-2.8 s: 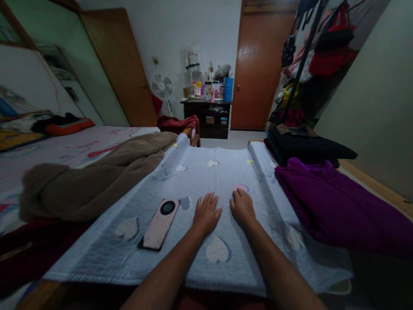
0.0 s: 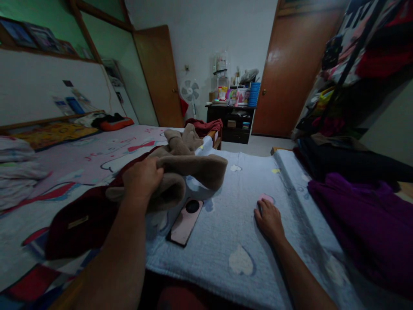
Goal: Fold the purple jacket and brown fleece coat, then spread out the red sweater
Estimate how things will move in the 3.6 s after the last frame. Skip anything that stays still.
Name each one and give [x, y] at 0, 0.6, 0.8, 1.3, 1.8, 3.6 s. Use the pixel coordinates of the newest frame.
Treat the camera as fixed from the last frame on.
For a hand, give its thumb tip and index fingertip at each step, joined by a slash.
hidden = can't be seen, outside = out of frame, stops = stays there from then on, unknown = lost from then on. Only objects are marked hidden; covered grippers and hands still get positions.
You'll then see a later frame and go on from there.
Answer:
brown fleece coat: [176, 168] [183, 172] [184, 176] [188, 173] [192, 179] [241, 197]
left hand: [163, 167]/[159, 163] [225, 164]/[228, 163] [228, 179]/[230, 179] [182, 170]/[178, 160] [172, 176]/[157, 168] [217, 214]/[214, 196]
right hand: [257, 209]/[258, 203] [257, 210]/[258, 203] [255, 208]/[255, 201] [225, 190]/[220, 175] [242, 193]/[236, 187] [271, 225]/[279, 208]

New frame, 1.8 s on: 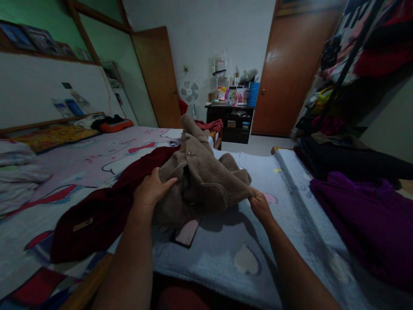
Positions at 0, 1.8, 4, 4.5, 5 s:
brown fleece coat: [197, 179] [241, 195] [244, 170] [252, 173] [270, 160]
left hand: [175, 177]/[160, 168] [221, 214]/[217, 196] unknown
right hand: [245, 193]/[239, 187] [275, 224]/[282, 207] [246, 204]/[271, 182] [256, 191]/[277, 181] [281, 178]/[291, 165]

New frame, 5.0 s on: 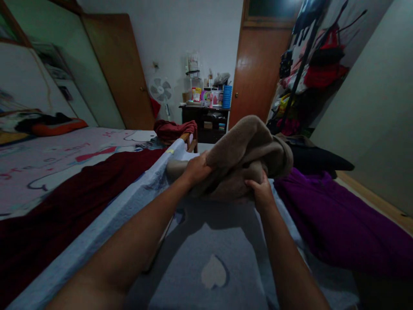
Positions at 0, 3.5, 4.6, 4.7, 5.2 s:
brown fleece coat: [236, 162] [223, 211] [217, 197] [218, 197] [223, 198]
left hand: [215, 166]/[215, 154] [185, 179]/[184, 174] [183, 152]/[186, 148] [191, 159]/[197, 155] [212, 215]/[225, 215]
right hand: [246, 180]/[255, 165] [249, 173]/[251, 169] [253, 157]/[255, 154] [246, 163]/[248, 158] [224, 194]/[222, 196]

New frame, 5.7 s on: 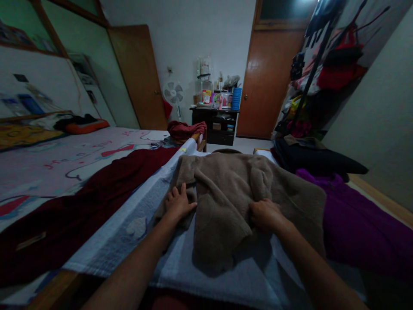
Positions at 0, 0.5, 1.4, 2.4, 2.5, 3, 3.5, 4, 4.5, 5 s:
brown fleece coat: [229, 198] [228, 199] [229, 198] [236, 192] [235, 195] [229, 197] [225, 210] [225, 207] stops
left hand: [194, 203]/[183, 184] [198, 202]/[196, 194] [175, 151]/[179, 152] [223, 214]/[231, 210] [216, 211]/[223, 209] [171, 199]/[172, 201] [168, 200]/[170, 200] [201, 241]/[212, 233] [215, 253]/[225, 246] [220, 289]/[228, 268]
right hand: [253, 214]/[253, 215] [249, 221]/[248, 216] [248, 222]/[248, 215] [248, 222]/[247, 214] [249, 222]/[247, 214] [266, 251]/[257, 240] [293, 232]/[282, 227] [259, 257]/[248, 249] [243, 247]/[236, 244] [248, 272]/[241, 268]

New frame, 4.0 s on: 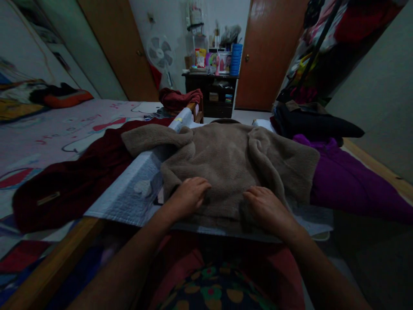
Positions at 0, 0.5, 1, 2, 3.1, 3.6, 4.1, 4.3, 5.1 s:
left hand: [201, 195]/[211, 189] [214, 205]/[223, 200] [219, 228]/[225, 214] [219, 209]/[224, 207] [212, 219]/[227, 213] [234, 191]/[236, 190] [237, 191]/[241, 182] stops
right hand: [251, 204]/[243, 200] [239, 199]/[232, 198] [242, 216]/[236, 214] [235, 225]/[232, 225] [267, 220]/[259, 210] [294, 169]/[299, 163] [315, 117]/[319, 103] [355, 107]/[366, 94] [259, 161]/[261, 155]

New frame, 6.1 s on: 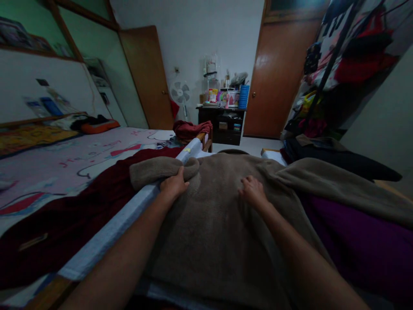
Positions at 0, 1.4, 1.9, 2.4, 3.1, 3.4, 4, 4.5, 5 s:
brown fleece coat: [216, 211] [216, 212] [220, 210] [220, 212] [229, 212] [232, 209] [237, 209] [232, 200] [230, 194]
left hand: [189, 181]/[182, 169] [191, 168]/[191, 171] unknown
right hand: [241, 188]/[242, 181] [225, 199]/[225, 192] [237, 192]/[236, 185] [235, 195]/[238, 189] [246, 196]/[253, 189] [246, 191]/[253, 183] [265, 184]/[268, 180] [241, 168]/[244, 161] [250, 161]/[252, 161]

